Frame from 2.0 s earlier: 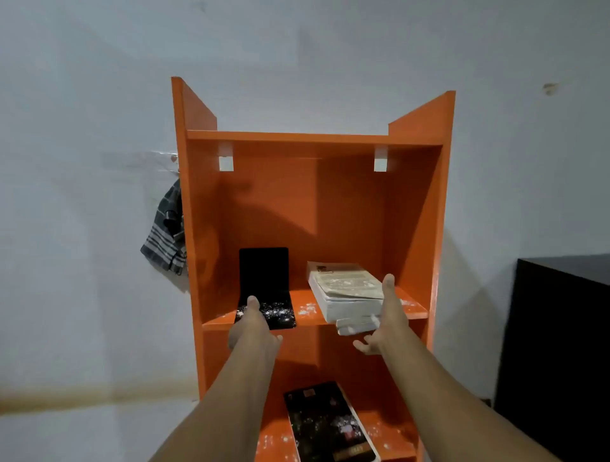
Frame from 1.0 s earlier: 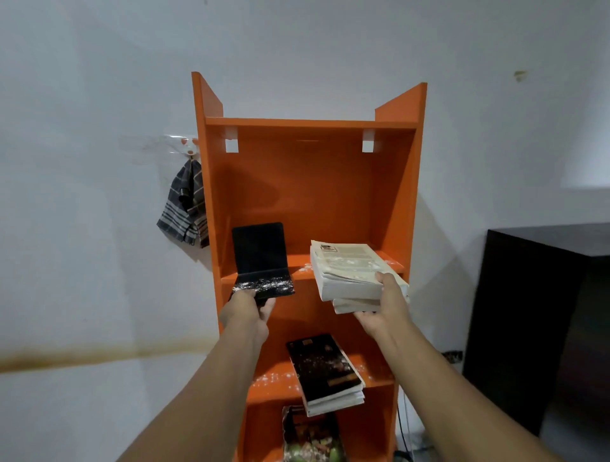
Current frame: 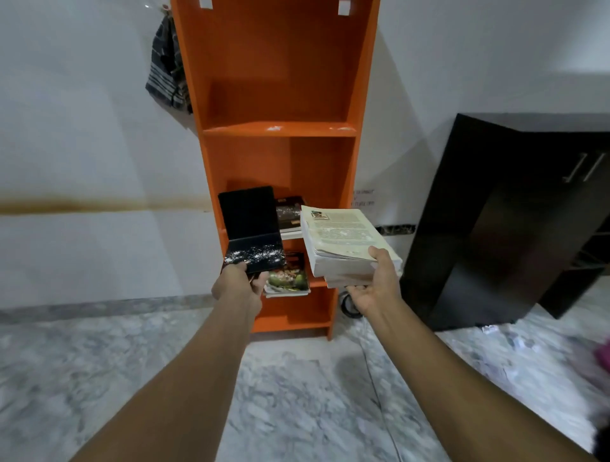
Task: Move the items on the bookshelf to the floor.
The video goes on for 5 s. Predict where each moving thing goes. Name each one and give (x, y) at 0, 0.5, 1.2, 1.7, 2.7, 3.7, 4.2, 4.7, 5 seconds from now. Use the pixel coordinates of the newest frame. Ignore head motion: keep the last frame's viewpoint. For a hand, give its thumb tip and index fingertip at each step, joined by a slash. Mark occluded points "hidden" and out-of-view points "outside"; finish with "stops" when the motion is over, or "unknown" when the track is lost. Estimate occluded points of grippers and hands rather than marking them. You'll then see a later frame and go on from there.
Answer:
black metal bookend: (253, 232) (252, 295) (269, 348) (271, 376) (270, 394) (270, 389) stops
stack of thick cream-paged books: (346, 244) (327, 307) (316, 356) (312, 376) (313, 386) (309, 380) stops
stack of colorful Misteri magazines: (288, 275) (288, 275) (288, 275) (288, 275) (288, 275) (288, 275) (290, 280) (311, 267) (316, 257)
left hand: (250, 265)/(248, 265) (248, 326)/(249, 325) (267, 369)/(267, 366) (271, 395)/(270, 393) (266, 416)/(267, 429) (251, 310)/(256, 319) (261, 282)/(266, 290) (295, 237)/(293, 240) (294, 225)/(293, 234)
right hand: (359, 248)/(364, 253) (336, 311)/(339, 312) (317, 358)/(321, 359) (311, 381)/(314, 384) (309, 403)/(316, 412) (287, 301)/(288, 307) (288, 292)/(289, 297) (299, 275)/(308, 272) (303, 265)/(308, 262)

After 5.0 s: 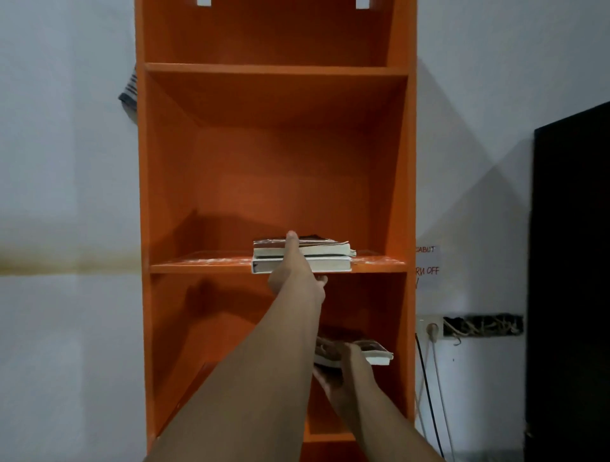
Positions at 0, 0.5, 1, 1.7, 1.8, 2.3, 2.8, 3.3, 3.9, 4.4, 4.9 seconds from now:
stack of books with dark cover: (303, 255) (286, 256) (201, 290) outside outside outside outside outside hidden hidden hidden
stack of colorful Misteri magazines: (351, 352) (343, 337) (336, 379) outside outside outside outside outside outside outside hidden
left hand: (300, 231)/(299, 262) (282, 239)/(279, 265) (200, 276)/(185, 303) outside outside outside outside outside outside outside outside
right hand: (322, 349)/(335, 344) (317, 348)/(319, 343) (313, 420)/(328, 395) outside outside outside outside outside outside outside outside

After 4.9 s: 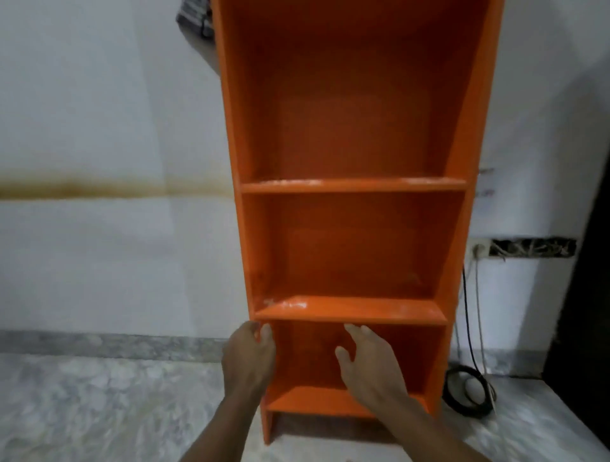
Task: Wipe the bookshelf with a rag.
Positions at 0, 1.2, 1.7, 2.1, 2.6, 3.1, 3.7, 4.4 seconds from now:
gray plaid rag: (195, 17) (195, 17) (195, 17) outside outside outside outside outside
left hand: (264, 317)/(262, 323) outside outside outside outside outside outside outside
right hand: (337, 342)/(347, 317) outside outside outside outside outside outside outside

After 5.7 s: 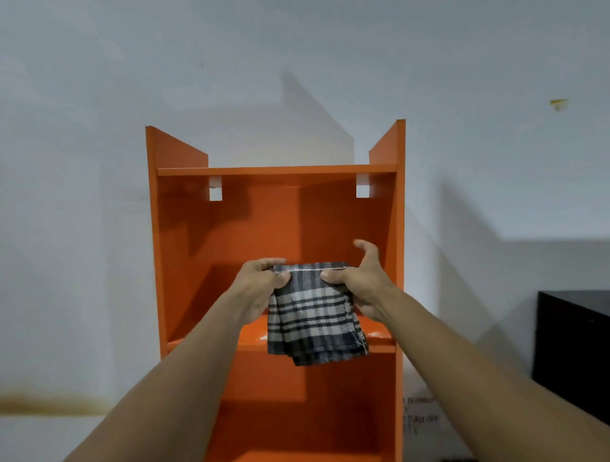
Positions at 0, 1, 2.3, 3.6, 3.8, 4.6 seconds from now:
gray plaid rag: (315, 312) (294, 288) (329, 314) (343, 309) (340, 311) (295, 325)
left hand: (291, 279)/(288, 266) (276, 261)/(279, 261) (305, 321)/(310, 320) (304, 320)/(309, 320) (303, 321)/(309, 313) (254, 310)/(262, 312)
right hand: (321, 279)/(342, 249) (301, 292)/(310, 280) (335, 319)/(331, 311) (355, 315)/(343, 308) (347, 318)/(343, 309) (294, 328)/(297, 329)

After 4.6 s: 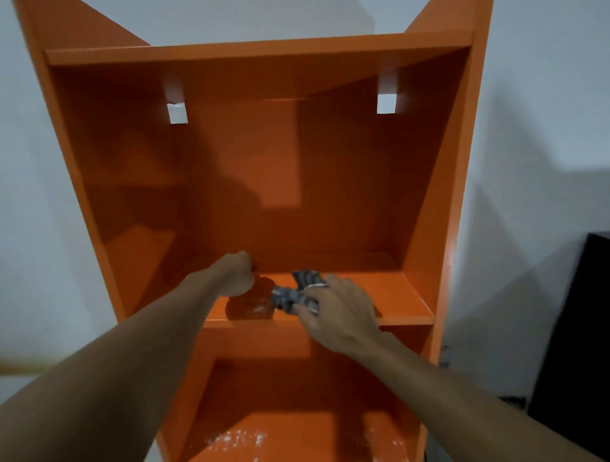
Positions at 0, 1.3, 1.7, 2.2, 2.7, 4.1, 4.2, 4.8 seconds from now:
gray plaid rag: (298, 294) (212, 301) (242, 274) (198, 270) (187, 271) (138, 364) (131, 352) (171, 307)
left hand: (242, 273)/(254, 273) (207, 287)/(224, 288) (165, 301)/(172, 284) (131, 302)/(158, 259) (129, 305)/(157, 253) (121, 308)/(140, 273) (122, 304)/(136, 274) (128, 313)/(146, 293)
right hand: (297, 300)/(301, 299) (207, 317)/(211, 320) (239, 287)/(246, 281) (196, 283)/(208, 282) (192, 280)/(201, 275) (152, 374)/(142, 380) (154, 364)/(142, 360) (162, 337)/(164, 299)

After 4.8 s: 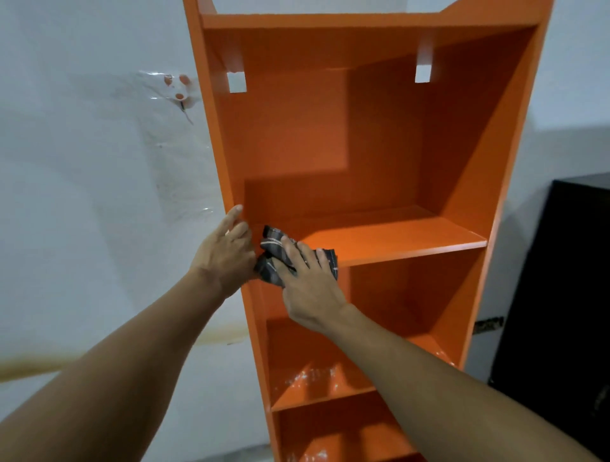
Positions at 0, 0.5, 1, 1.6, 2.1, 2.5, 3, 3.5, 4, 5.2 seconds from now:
gray plaid rag: (286, 257) (347, 249) (447, 233) (456, 233) (484, 232) (485, 308) (459, 296) (439, 328) (446, 345) (429, 393)
left hand: (254, 265)/(256, 249) (304, 264)/(310, 250) (370, 255)/(367, 244) (413, 251)/(420, 230) (411, 249)/(415, 236) (419, 254)/(420, 232) (451, 271)/(444, 261) (428, 290)/(421, 293) (427, 331)/(422, 334) (390, 368)/(377, 344)
right hand: (286, 282)/(276, 252) (356, 275)/(344, 246) (463, 263)/(445, 240) (462, 257)/(451, 228) (487, 248)/(478, 233) (467, 284)/(475, 298) (465, 272)/(452, 273) (443, 328)/(438, 311) (442, 354)/(449, 340) (446, 393)/(423, 374)

